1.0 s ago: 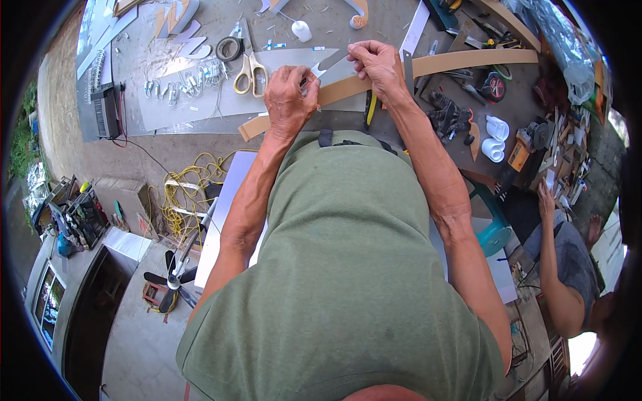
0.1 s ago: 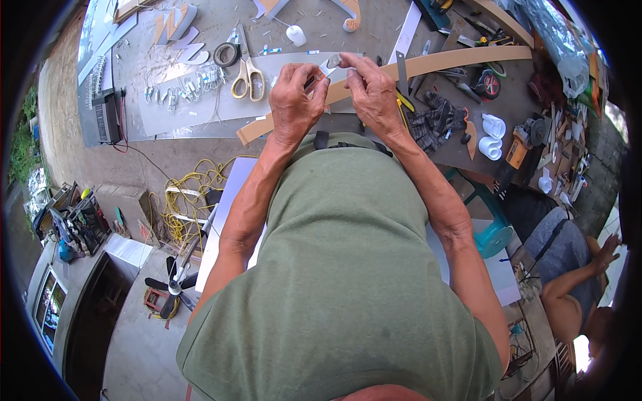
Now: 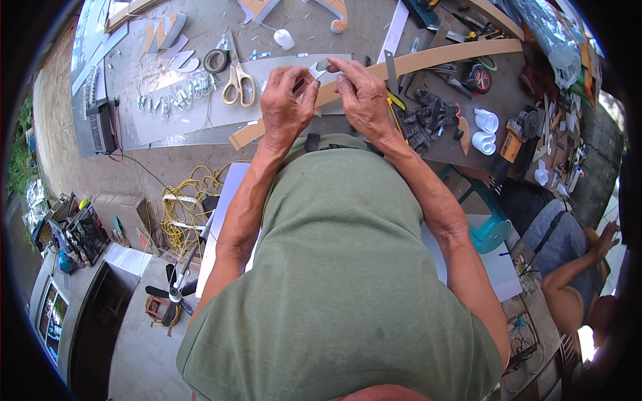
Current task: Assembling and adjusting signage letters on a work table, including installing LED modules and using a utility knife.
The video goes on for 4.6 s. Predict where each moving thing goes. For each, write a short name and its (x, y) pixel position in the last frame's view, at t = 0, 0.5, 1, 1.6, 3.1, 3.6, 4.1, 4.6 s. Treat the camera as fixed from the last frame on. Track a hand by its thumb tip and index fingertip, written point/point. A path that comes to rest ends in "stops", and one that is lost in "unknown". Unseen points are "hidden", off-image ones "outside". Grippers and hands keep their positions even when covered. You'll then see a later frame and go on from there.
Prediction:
silver utility knife blades: (317, 70) (310, 68) (303, 51) (317, 71) (334, 87) (338, 91) stops
orange and black blade case: hidden (373, 101) (373, 101) hidden (379, 81) (367, 79) (360, 85) (360, 89)
left hand: (316, 84)/(308, 72) (314, 87)/(311, 66) (307, 75)/(304, 42) (321, 88)/(317, 73) (331, 99)/(332, 87) (336, 102)/(336, 91) stops
right hand: (343, 78)/(333, 60) (442, 104)/(441, 96) (386, 113)/(391, 108) (368, 105)/(378, 97) (401, 69)/(399, 70) (392, 63)/(391, 62) (384, 69)/(384, 69) (372, 84)/(366, 74)

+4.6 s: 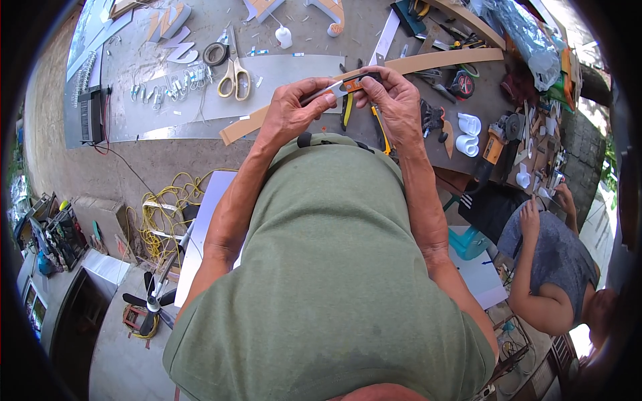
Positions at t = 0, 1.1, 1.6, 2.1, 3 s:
orange and black blade case: (357, 82) (369, 94) (487, 84) (487, 84) (496, 87)
left hand: (334, 98)/(334, 84) (350, 100)/(338, 54) (324, 82)/(326, 74) (331, 81)/(335, 77) (321, 90)/(320, 92)
right hand: (367, 79)/(361, 71) (384, 90)/(377, 84) (489, 96)/(491, 97) (487, 101)/(488, 97) (431, 110)/(429, 105)

